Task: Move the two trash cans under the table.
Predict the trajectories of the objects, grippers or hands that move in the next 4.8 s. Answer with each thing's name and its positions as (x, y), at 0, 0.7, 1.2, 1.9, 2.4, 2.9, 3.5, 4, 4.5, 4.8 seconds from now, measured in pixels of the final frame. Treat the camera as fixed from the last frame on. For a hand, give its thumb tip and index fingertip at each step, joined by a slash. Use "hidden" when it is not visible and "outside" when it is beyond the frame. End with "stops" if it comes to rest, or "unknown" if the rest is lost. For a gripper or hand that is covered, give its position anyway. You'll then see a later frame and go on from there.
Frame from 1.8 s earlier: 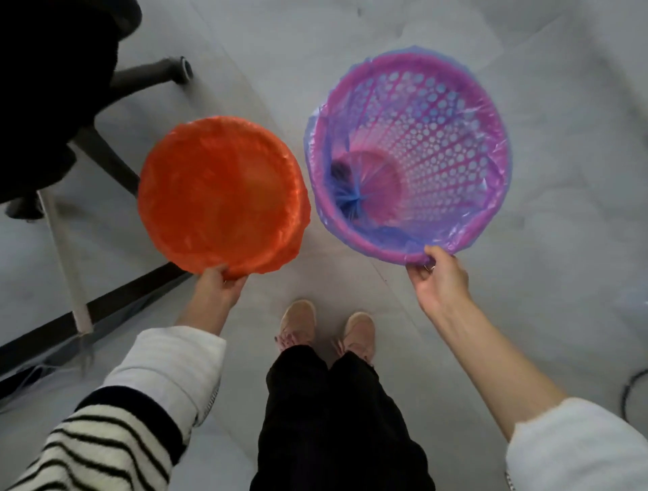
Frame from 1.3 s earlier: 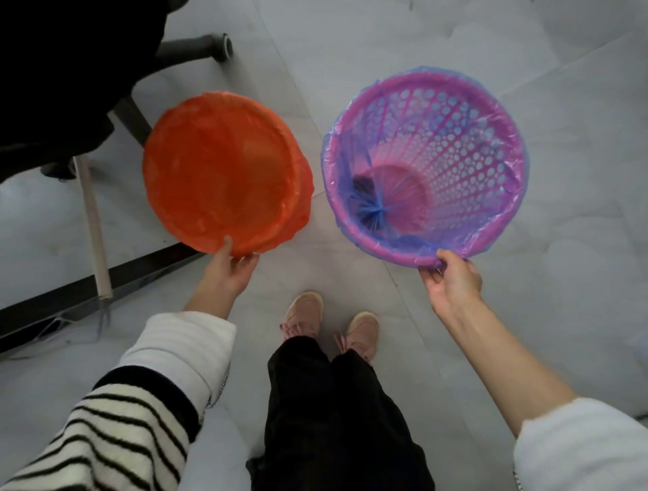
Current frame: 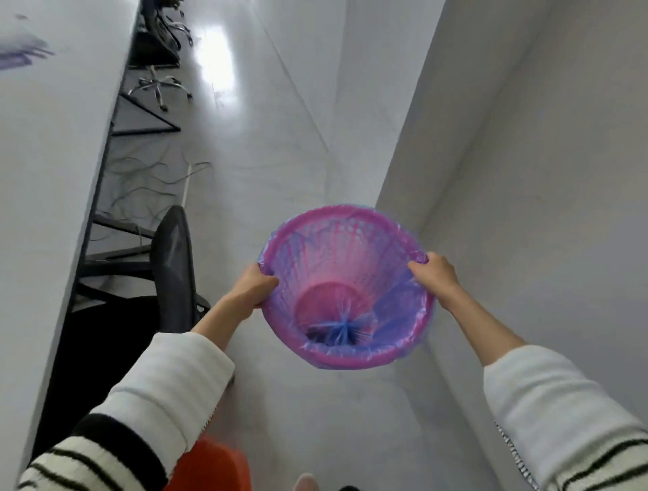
pink trash can with blue liner: (346, 286) (267, 136) (230, 73) (207, 32) (200, 48) (202, 93) (186, 96) stops
left hand: (273, 282)/(280, 276) (217, 125)/(221, 126) (188, 66)/(194, 69) (177, 34)/(179, 32) (177, 50)/(177, 52) (182, 92)/(182, 96) (172, 96)/(165, 99) (195, 81)/(193, 86) (190, 63)/(189, 69) (202, 68)/(201, 75)
right hand: (411, 264)/(413, 268) (303, 121)/(303, 128) (265, 67)/(261, 63) (231, 26)/(228, 23) (219, 42)/(216, 41) (216, 87)/(218, 92) (201, 91)/(202, 96) (203, 68)/(205, 75) (188, 50)/(186, 57) (190, 60)/(186, 69)

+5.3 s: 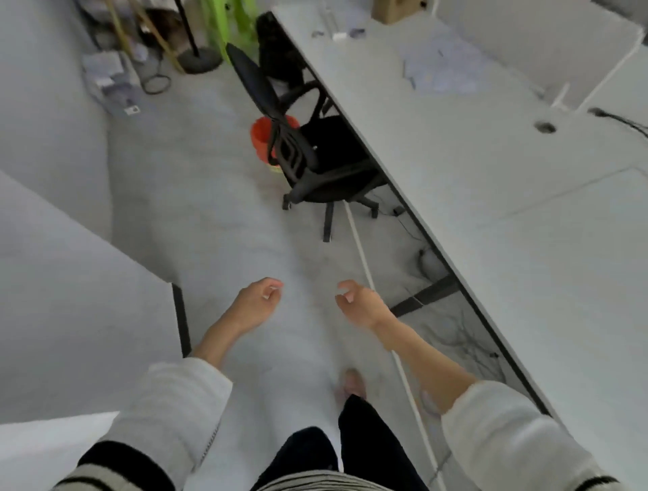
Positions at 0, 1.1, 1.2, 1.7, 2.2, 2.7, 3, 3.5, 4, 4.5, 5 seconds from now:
trash can with snug black liner: (273, 30) (273, 30) (273, 30) (273, 30) (273, 30) (273, 30) (273, 30) (279, 21) outside outside outside
trash can with loose black liner: (282, 63) (282, 63) (282, 63) (282, 63) (282, 63) (282, 63) (282, 63) (276, 58) (268, 28) (207, 21) (100, 27)
left hand: (277, 293)/(281, 287) (152, 64)/(157, 64) (150, 50)/(155, 55) (160, 0)/(165, 6) outside (253, 1)/(253, 6) (265, 29)/(263, 36) (267, 25)/(268, 23) outside outside outside
right hand: (339, 295)/(339, 284) (181, 63)/(189, 70) (179, 49)/(187, 57) (204, 2)/(204, 5) outside (287, 3)/(292, 8) (291, 38)/(297, 41) (289, 38)/(290, 42) (275, 1)/(278, 7) outside outside

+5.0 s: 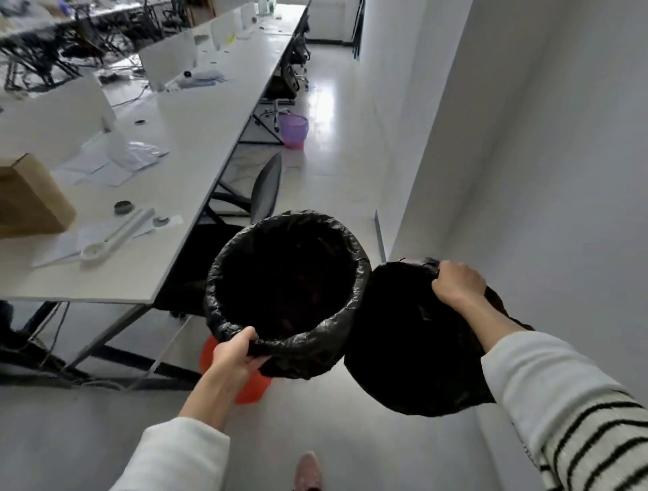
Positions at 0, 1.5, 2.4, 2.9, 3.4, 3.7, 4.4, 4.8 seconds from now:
trash can with snug black liner: (289, 289) (301, 60) (333, 40) (333, 36) (332, 30) (329, 27) stops
trash can with loose black liner: (425, 339) (361, 93) (375, 44) (368, 39) (360, 33) (355, 31) (351, 22) (344, 26)
left hand: (261, 337)/(256, 340) (295, 70)/(292, 72) (327, 45)/(326, 42) (329, 40)/(328, 38) (328, 32)/(327, 32) (326, 30)/(325, 28) (327, 23)/(327, 21) (324, 28)/(324, 26)
right hand: (446, 277)/(446, 272) (373, 71)/(376, 78) (380, 35)/(383, 40) (373, 29)/(376, 33) (364, 24)/(366, 28) (359, 21)/(361, 25) (355, 13)/(357, 16) (347, 18)/(349, 21)

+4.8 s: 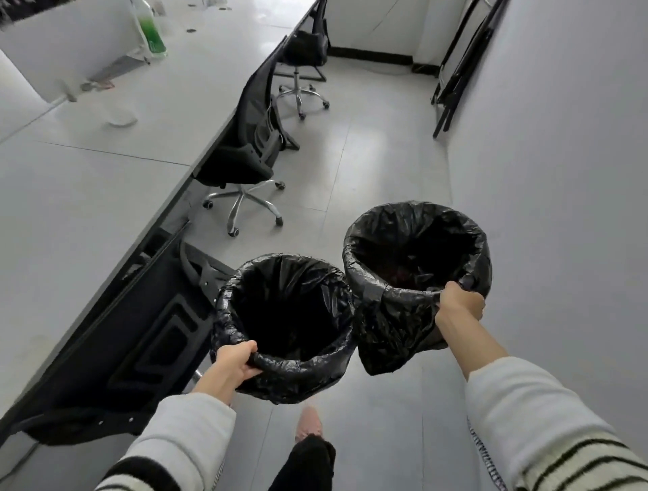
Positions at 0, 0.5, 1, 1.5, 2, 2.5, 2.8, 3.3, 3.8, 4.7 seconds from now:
trash can with snug black liner: (287, 324) (289, 237) (275, 245) (261, 246) (264, 243) (264, 243) hidden hidden hidden hidden
trash can with loose black liner: (415, 271) (365, 207) (335, 223) (326, 232) (346, 220) (373, 142) (379, 92) (385, 49) (387, 20) outside
left hand: (258, 354)/(254, 350) (277, 269)/(274, 267) (266, 279)/(265, 280) (258, 279)/(257, 286) (297, 241)/(297, 244) (339, 137)/(328, 140) (346, 91)/(343, 93) (357, 41)/(354, 43) (365, 13)/(361, 16) outside
right hand: (452, 290)/(459, 296) (378, 220)/(385, 227) (347, 238)/(347, 237) (339, 246)/(339, 244) (365, 225)/(368, 227) (401, 132)/(404, 135) (410, 79)/(410, 84) (408, 39)/(412, 45) (407, 10)/(411, 18) outside

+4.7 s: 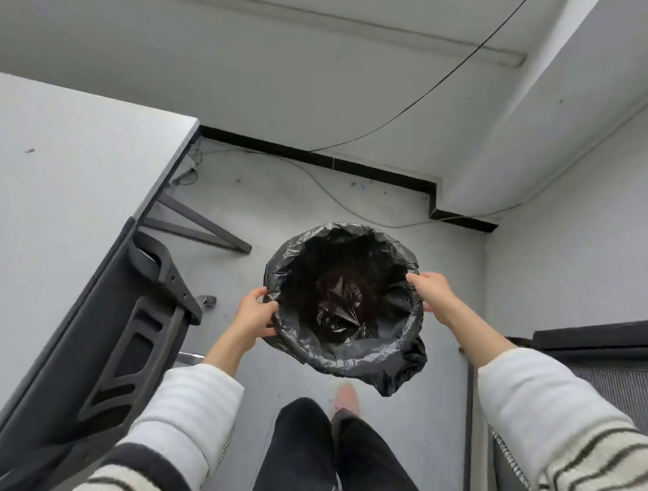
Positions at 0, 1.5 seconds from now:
trash can with loose black liner: (343, 302) (258, 236)
left hand: (275, 306)/(271, 289) (228, 252)/(225, 252)
right hand: (407, 277)/(410, 283) (288, 228)/(285, 223)

